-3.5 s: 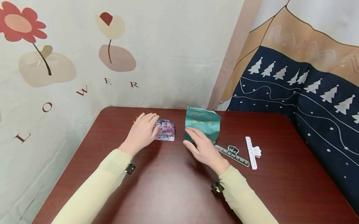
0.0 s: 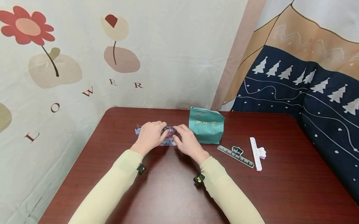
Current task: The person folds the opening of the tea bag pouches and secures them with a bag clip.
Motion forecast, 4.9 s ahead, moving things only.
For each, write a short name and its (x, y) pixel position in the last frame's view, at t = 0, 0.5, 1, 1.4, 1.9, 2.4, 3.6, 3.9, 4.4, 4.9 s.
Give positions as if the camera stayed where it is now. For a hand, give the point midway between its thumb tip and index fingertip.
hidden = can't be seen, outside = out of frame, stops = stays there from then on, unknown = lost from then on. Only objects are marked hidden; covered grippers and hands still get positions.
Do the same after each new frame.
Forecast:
right hand: (168, 132) (168, 132) (167, 133) (167, 133) (167, 132) (166, 133) (165, 134) (165, 133) (168, 133) (177, 136)

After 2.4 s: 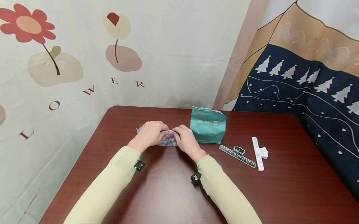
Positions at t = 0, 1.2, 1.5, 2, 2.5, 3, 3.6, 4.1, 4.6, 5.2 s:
right hand: (168, 132) (167, 133) (167, 133) (169, 132) (178, 136) (197, 140) (214, 143) (226, 145) (231, 148) (233, 151)

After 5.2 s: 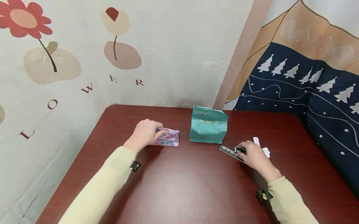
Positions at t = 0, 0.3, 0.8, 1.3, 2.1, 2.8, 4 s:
black piano-key bag clip: (237, 154) (237, 154) (236, 155) (232, 153) (224, 150) (213, 146) (196, 139)
right hand: (234, 152) (234, 152) (233, 154) (230, 154) (223, 148) (211, 144) (193, 139)

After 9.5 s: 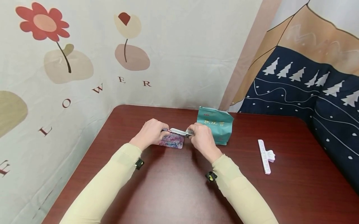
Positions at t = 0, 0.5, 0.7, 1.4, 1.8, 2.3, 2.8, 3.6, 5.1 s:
black piano-key bag clip: (185, 133) (184, 134) (183, 134) (182, 133) (181, 133) (181, 132) (181, 133) (179, 132) (177, 132)
right hand: (185, 134) (183, 134) (182, 135) (180, 134) (180, 134) (180, 134) (179, 134) (177, 133) (175, 132)

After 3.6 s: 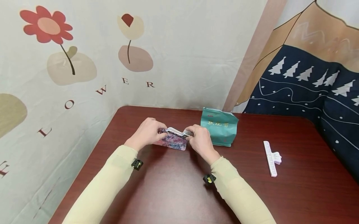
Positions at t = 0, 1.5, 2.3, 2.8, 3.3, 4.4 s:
right hand: (181, 134) (179, 133) (176, 132) stops

